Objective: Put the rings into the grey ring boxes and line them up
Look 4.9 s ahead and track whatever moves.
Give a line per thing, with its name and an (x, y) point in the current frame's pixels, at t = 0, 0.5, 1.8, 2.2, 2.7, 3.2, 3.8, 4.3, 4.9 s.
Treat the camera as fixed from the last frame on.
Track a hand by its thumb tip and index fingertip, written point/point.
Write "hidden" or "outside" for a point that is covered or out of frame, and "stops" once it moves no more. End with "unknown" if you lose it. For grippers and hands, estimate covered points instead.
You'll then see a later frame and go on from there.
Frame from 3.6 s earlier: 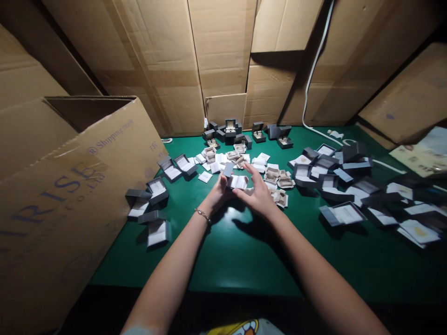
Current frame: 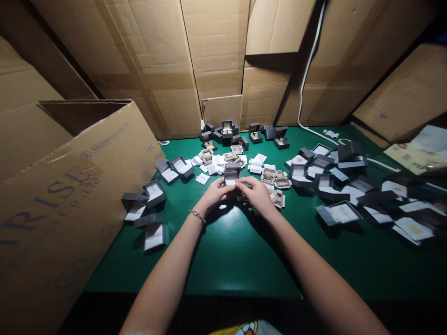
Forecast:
grey ring box: (232, 176) (230, 176) (233, 175) (231, 177) (232, 177) (235, 176) (234, 179) (219, 184) (173, 187)
left hand: (238, 186)/(235, 183) (236, 188)/(233, 178) (236, 188)/(230, 174) (234, 190)/(230, 174) (238, 190)/(232, 174) (240, 185)/(234, 172) (242, 190)/(234, 174) (245, 194)/(240, 202) (225, 184)/(227, 195)
right hand: (235, 183)/(234, 183) (235, 186)/(232, 182) (234, 188)/(235, 181) (234, 190)/(231, 180) (238, 187)/(234, 181) (239, 185)/(237, 180) (239, 186)/(236, 186) (232, 191)/(234, 183) (221, 154)/(220, 151)

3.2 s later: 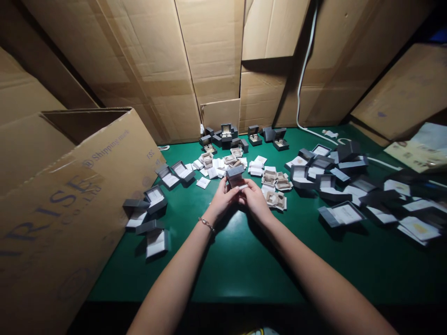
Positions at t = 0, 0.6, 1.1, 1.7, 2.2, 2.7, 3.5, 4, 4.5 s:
grey ring box: (235, 179) (234, 182) (220, 188) (174, 192) stops
grey ring box: (226, 132) (226, 132) (226, 132) (226, 132) (225, 134) (213, 174) (217, 179) stops
left hand: (241, 188)/(235, 175) (243, 193)/(234, 177) (246, 198)/(241, 206) (225, 188)/(228, 199) (222, 181)/(225, 192) (213, 174)/(211, 170) (215, 174)/(216, 173) (214, 172)/(218, 173) (213, 172)/(221, 173)
right hand: (240, 189)/(238, 183) (240, 190)/(237, 189) (234, 194)/(235, 186) (221, 158)/(220, 155) (222, 142)/(223, 141) (217, 190)/(214, 189) (239, 196)/(234, 197) (239, 196)/(234, 198) (241, 191)/(240, 196)

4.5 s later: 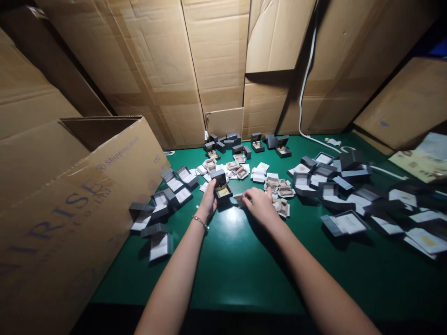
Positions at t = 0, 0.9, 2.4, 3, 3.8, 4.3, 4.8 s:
grey ring box: (221, 186) (238, 197) (238, 206) (236, 200) stops
white square lid insert: (204, 187) (204, 187) hidden (211, 191) (237, 191) (237, 194) hidden
left hand: (217, 178)/(224, 179) (239, 201)/(241, 191) (219, 186)/(223, 188) (214, 192)/(210, 182) (229, 186)/(228, 180) (238, 201)/(231, 180) (236, 203)/(238, 186)
right hand: (243, 197)/(243, 202) (242, 195)/(240, 199) (242, 202)/(237, 200) (245, 194)/(243, 182) (241, 191)/(240, 193) (242, 194)/(243, 193) (243, 194)/(244, 190)

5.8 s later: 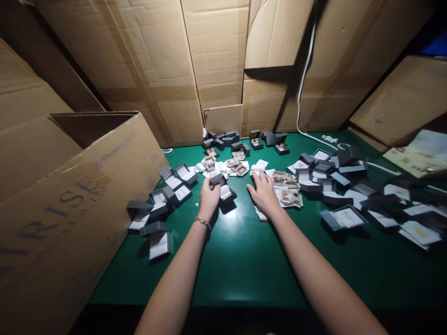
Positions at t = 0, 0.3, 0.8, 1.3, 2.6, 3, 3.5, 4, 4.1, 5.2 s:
grey ring box: (222, 189) (225, 192) (225, 190) (237, 202) (233, 198) (233, 201) (235, 195) (234, 189) stops
white ring cushion insert: hidden (253, 182) (253, 182) (252, 183) (237, 186) (246, 181) (246, 180) (239, 191) (238, 193) (240, 195)
left hand: (218, 185)/(217, 179) (222, 190)/(222, 180) (228, 195)/(223, 178) (234, 212)/(235, 189) (232, 187)/(231, 186) (229, 215)/(231, 190) (235, 199)/(231, 185) (234, 196)/(229, 179) (234, 196)/(229, 179) (237, 199)/(234, 182)
right hand: (250, 184)/(251, 173) (250, 183)/(252, 176) (252, 185)/(254, 183) (251, 185)/(255, 173) (236, 195)/(241, 174) (242, 186)/(246, 176) (247, 181)/(245, 176) (239, 196)/(233, 185) (238, 198)/(231, 187) (234, 204)/(231, 180)

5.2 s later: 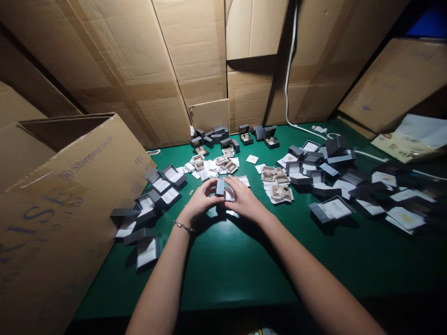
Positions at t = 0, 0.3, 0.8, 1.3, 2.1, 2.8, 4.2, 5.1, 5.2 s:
grey ring box: (223, 191) (220, 186) (220, 188) (218, 187) (218, 186) (229, 191) (229, 198) stops
white ring cushion insert: (229, 195) (228, 188) (228, 191) (227, 191) (228, 191) (236, 181) (228, 202) (228, 205) (228, 206)
left hand: (226, 199)/(223, 181) (221, 193)/(215, 176) (220, 195)/(216, 178) (219, 194)/(215, 178) (219, 193)/(216, 177) (218, 185)/(220, 187) (229, 192)/(229, 187) (229, 189)/(227, 189) (226, 186)/(225, 190)
right hand: (224, 203)/(220, 179) (225, 198)/(224, 175) (228, 196)/(222, 181) (226, 195)/(221, 185) (227, 196)/(222, 184) (230, 185)/(236, 173) (227, 189)/(222, 185) (228, 189)/(221, 189) (228, 189)/(221, 190)

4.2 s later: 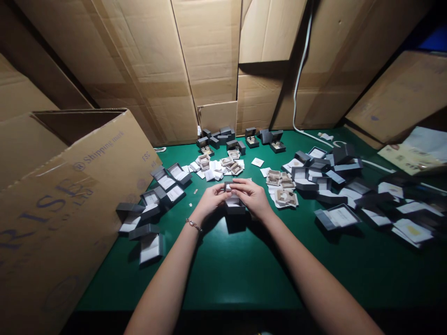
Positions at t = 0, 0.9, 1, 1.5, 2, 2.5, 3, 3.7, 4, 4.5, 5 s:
left hand: (234, 193)/(234, 188) (235, 190)/(232, 190) (233, 187)/(230, 191) (227, 183)/(227, 189) (230, 187)/(226, 189) (228, 194)/(227, 188) (229, 192)/(229, 187) (233, 188)/(231, 184) (235, 188)/(233, 186) (234, 189)/(232, 185) (236, 193)/(232, 187)

